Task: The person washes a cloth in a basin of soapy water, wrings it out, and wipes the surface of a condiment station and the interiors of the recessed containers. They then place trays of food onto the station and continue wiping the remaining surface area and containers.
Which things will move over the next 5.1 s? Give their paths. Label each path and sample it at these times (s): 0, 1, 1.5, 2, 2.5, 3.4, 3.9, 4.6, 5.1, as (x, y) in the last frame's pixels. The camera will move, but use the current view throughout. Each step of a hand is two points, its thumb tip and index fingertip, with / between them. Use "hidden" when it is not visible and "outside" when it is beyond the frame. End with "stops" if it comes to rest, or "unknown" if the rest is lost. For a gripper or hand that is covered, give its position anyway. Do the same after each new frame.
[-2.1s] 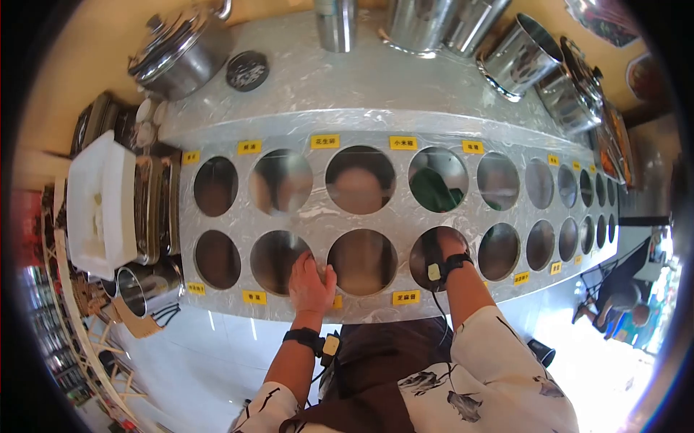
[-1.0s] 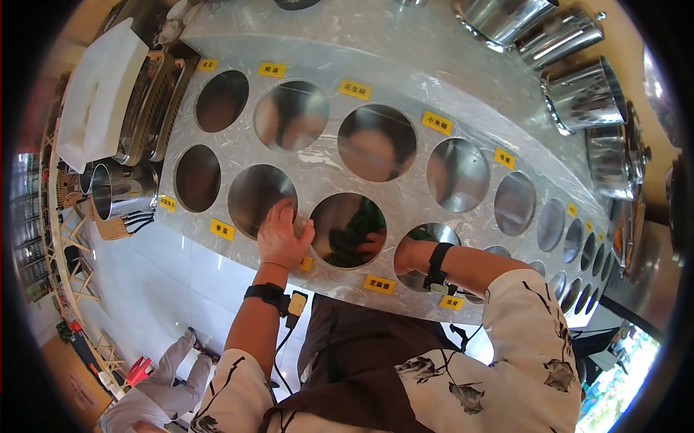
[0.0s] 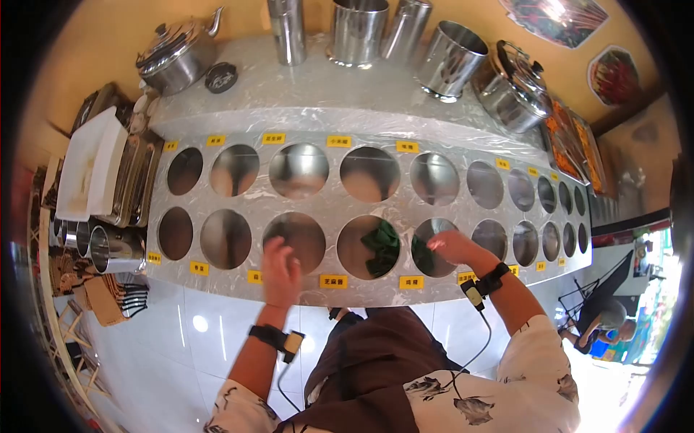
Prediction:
dark green cloth: (383, 248) (429, 244) (365, 249) (353, 182) (419, 185) (459, 226) (473, 243) (436, 248) (429, 256)
left hand: (296, 261)/(288, 248) (345, 266)/(333, 248) (344, 268)/(331, 249) (344, 271)/(330, 251) (344, 270)/(333, 249) (346, 269)/(333, 250) (343, 269)/(332, 249) stops
right hand: (431, 251)/(426, 249) (434, 269)/(431, 268) (403, 267)/(394, 263) (373, 207)/(369, 191) (425, 183)/(443, 174) (479, 241)/(476, 239) (480, 251)/(478, 248) (465, 260)/(448, 262) (447, 272)/(429, 275)

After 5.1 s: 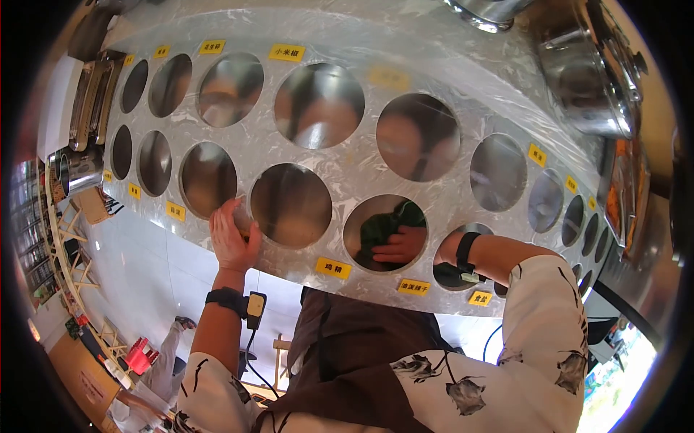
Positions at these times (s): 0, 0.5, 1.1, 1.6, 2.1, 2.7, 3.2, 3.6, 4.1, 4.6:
dark green cloth: (386, 234) (417, 252) (465, 250) (456, 268) (481, 405) (460, 390) (461, 400) (458, 393) (479, 396) (477, 391)
left hand: (252, 224)/(238, 200) (252, 223)/(239, 200) (250, 224)/(238, 200) (253, 225)/(238, 201) (252, 222)/(238, 199) (252, 213)/(238, 189) (297, 242)/(291, 221) (394, 298)/(405, 286) (445, 355)/(460, 347) (455, 381)/(469, 367)
right hand: (403, 261)/(376, 258) (415, 269)/(398, 261) (468, 277)/(467, 274) (456, 271)/(445, 267) (479, 409)/(480, 391) (471, 398)/(469, 390) (467, 403)/(469, 402) (464, 402)/(467, 401) (477, 399)/(481, 397) (495, 406)/(502, 405)

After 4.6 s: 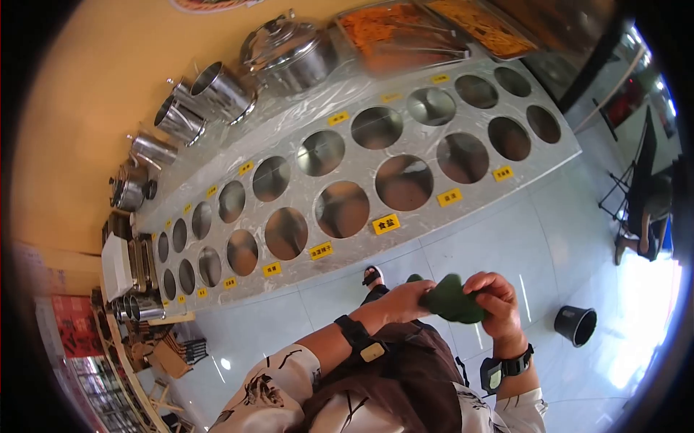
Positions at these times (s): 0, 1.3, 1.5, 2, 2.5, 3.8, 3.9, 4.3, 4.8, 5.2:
dark green cloth: (451, 300) (320, 243) (311, 239) (298, 240) (278, 178) (338, 164) (335, 171) (343, 212) (353, 206) (357, 216)
left hand: (431, 309)/(437, 287) (259, 258)/(253, 251) (259, 259)/(254, 251) (260, 259)/(258, 254) (261, 260)/(259, 255) (260, 259)/(257, 253) (260, 258)/(257, 254) (260, 260)/(259, 256) (303, 236)/(291, 222) (322, 234)/(309, 219)
right hand: (478, 297)/(472, 286) (347, 230)/(343, 223) (335, 248)/(322, 247) (306, 241)/(289, 235) (291, 181)/(287, 166) (340, 211)/(344, 201) (338, 218)/(339, 209) (353, 225)/(353, 225) (386, 189)/(383, 194) (385, 217)/(380, 220)

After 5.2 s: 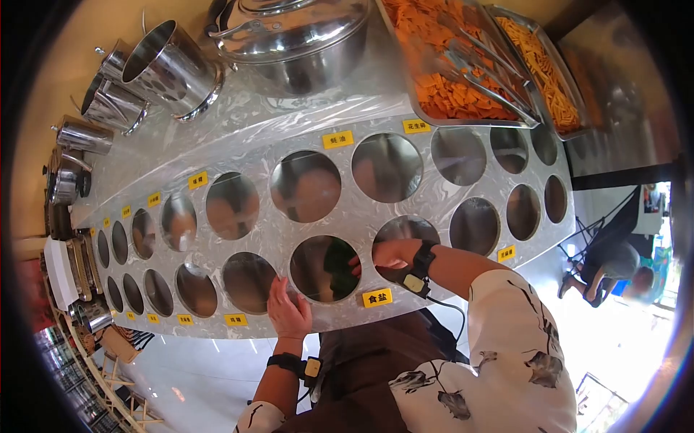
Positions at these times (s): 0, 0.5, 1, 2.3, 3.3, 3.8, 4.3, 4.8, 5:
dark green cloth: (339, 267) (401, 247) (328, 269) (425, 180) (441, 162) (468, 210) (466, 218) (408, 235) (401, 249)
right hand: (370, 270)/(361, 267) (415, 255)/(417, 255) (385, 269)/(379, 264) (398, 240)/(401, 238) (452, 222)/(449, 214) (457, 208)/(484, 201) (471, 226)/(454, 210) (451, 246)/(426, 244) (421, 260)/(398, 265)

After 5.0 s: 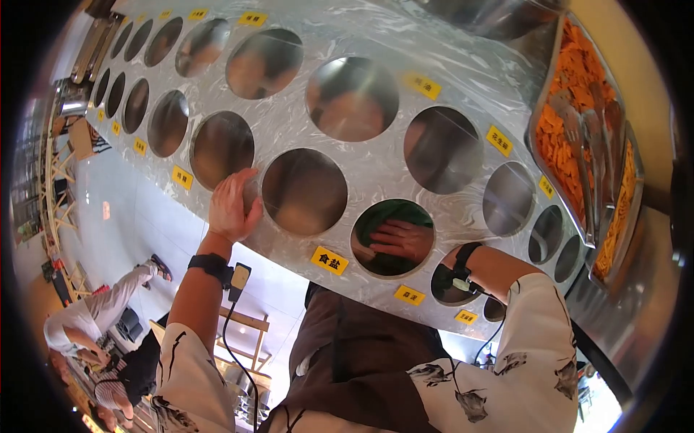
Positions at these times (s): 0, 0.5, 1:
dark green cloth: (390, 235) (397, 243) (416, 255)
right hand: (396, 259)/(373, 246) (436, 284)/(430, 277) (413, 282)/(412, 275)

